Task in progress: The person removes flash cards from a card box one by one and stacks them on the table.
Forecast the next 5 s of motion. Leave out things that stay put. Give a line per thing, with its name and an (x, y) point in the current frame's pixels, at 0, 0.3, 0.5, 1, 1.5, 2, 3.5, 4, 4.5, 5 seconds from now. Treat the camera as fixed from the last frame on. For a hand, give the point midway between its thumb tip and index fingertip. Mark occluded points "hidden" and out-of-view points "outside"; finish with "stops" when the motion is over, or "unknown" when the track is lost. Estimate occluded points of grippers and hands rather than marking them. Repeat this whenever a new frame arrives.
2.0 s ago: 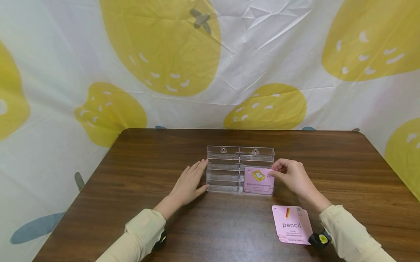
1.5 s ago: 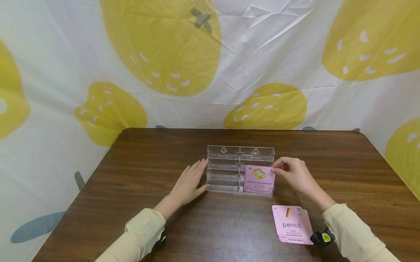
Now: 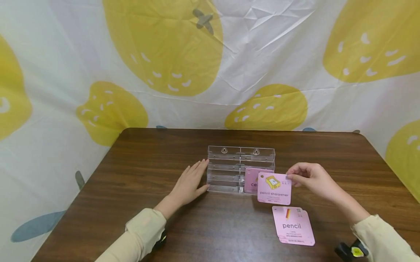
pink pencil sharpener flash card: (274, 188) (280, 197) (282, 202) (289, 212) (293, 218) (295, 221) stops
right hand: (285, 175) (289, 181) (291, 185) (297, 193) (300, 198) (301, 202) (296, 194) (285, 177) (275, 172) (269, 171)

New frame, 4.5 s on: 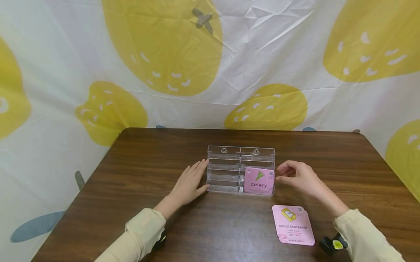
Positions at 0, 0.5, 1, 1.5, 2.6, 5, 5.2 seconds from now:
pink celery flash card: (259, 180) (259, 180) (259, 181) (259, 182) (260, 179) (278, 200) (282, 204)
right hand: (275, 172) (269, 171) (268, 170) (268, 172) (269, 168) (288, 185) (292, 190)

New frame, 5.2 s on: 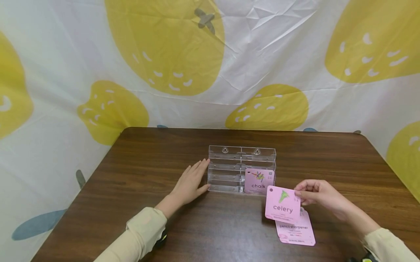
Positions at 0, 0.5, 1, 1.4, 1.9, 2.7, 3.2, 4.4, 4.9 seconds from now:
pink celery flash card: (283, 204) (289, 214) (292, 219) stops
right hand: (293, 190) (296, 197) (299, 201) (298, 203) (296, 204) (297, 195) (288, 180) (274, 170) (270, 170)

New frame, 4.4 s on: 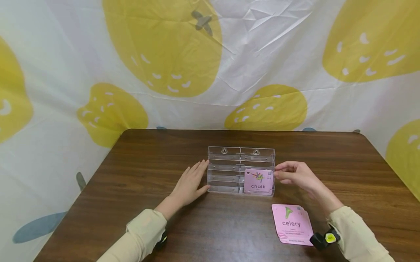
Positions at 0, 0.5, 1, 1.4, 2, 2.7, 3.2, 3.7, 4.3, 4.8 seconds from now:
pink chalk flash card: (259, 182) (259, 182) (258, 183) (258, 183) (261, 180) (264, 175) (268, 179) (273, 190) (284, 205) (290, 214)
right hand: (273, 170) (269, 170) (268, 171) (268, 171) (271, 169) (277, 164) (281, 168) (284, 177) (292, 189) (297, 196)

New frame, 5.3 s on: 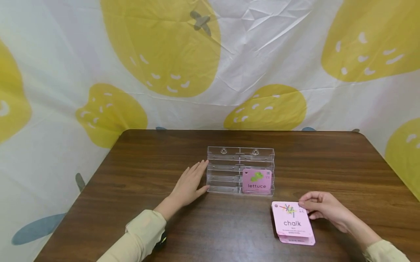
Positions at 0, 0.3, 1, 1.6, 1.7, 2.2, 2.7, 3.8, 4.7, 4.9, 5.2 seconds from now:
right hand: (297, 199) (297, 201) (297, 204) (297, 198) (296, 196) (286, 185) (279, 176) (269, 171) (267, 173) (268, 171) (270, 170)

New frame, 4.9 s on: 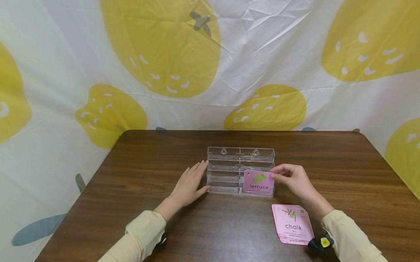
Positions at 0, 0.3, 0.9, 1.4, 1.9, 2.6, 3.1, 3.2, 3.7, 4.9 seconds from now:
pink lettuce flash card: (259, 183) (260, 182) (261, 177) (264, 179) (271, 189) (281, 200) (286, 211) (288, 213) (291, 220) (289, 223)
right hand: (269, 171) (270, 170) (272, 166) (276, 167) (283, 176) (292, 187) (294, 193) (295, 194) (296, 200) (295, 202)

